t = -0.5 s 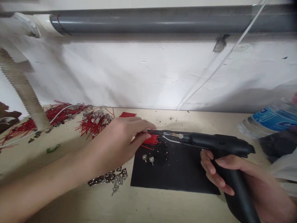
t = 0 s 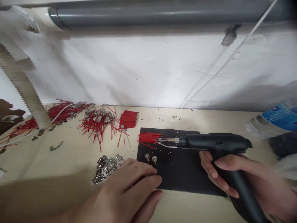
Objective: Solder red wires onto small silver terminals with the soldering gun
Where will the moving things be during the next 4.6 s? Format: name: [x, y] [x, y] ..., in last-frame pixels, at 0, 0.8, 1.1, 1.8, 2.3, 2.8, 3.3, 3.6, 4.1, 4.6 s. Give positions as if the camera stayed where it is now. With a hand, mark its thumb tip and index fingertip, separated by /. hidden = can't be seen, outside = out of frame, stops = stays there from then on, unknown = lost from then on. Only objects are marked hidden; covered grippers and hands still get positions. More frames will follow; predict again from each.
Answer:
black soldering gun: [227, 146] [223, 146] [224, 151] [219, 152] stops
short red wire: [148, 162] [145, 152] [156, 172] [156, 173] [155, 170] [156, 167] stops
left hand: [159, 187]/[166, 185] [151, 176]/[159, 171] [160, 209]/[165, 211] [157, 217]/outside [161, 201]/[168, 211] [161, 193]/[165, 205] [162, 193]/[167, 205] [161, 194]/[167, 207] [160, 193]/[165, 205] [157, 191]/[164, 205]

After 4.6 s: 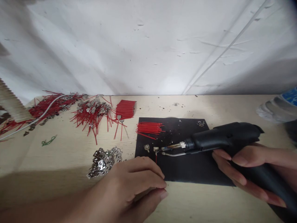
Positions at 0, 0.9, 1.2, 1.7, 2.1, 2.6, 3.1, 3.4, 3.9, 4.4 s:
black soldering gun: [230, 137] [232, 132] [232, 132] [236, 135] [234, 135] [233, 136] [226, 142] [224, 142] stops
short red wire: [156, 159] hidden hidden hidden [130, 126] stops
short red wire: [147, 136] [147, 136] [149, 137] [147, 133] [141, 140] [143, 143] [145, 162] [142, 159] stops
left hand: [159, 184]/[167, 198] [134, 131]/[137, 135] [138, 129]/[140, 138] [132, 126]/[134, 138] [123, 151]/[143, 155] [131, 154]/[149, 160] [143, 187]/[154, 186] [147, 190]/[155, 190] [149, 191]/[161, 188] [150, 191]/[160, 190]
right hand: [225, 153]/[227, 166] [229, 146]/[223, 156] [227, 147]/[225, 158] [229, 153]/[225, 164] [230, 154]/[228, 165] [233, 157]/[229, 167] [221, 160]/[223, 173] [216, 160]/[225, 180] [216, 158]/[221, 174] [214, 158]/[224, 178]

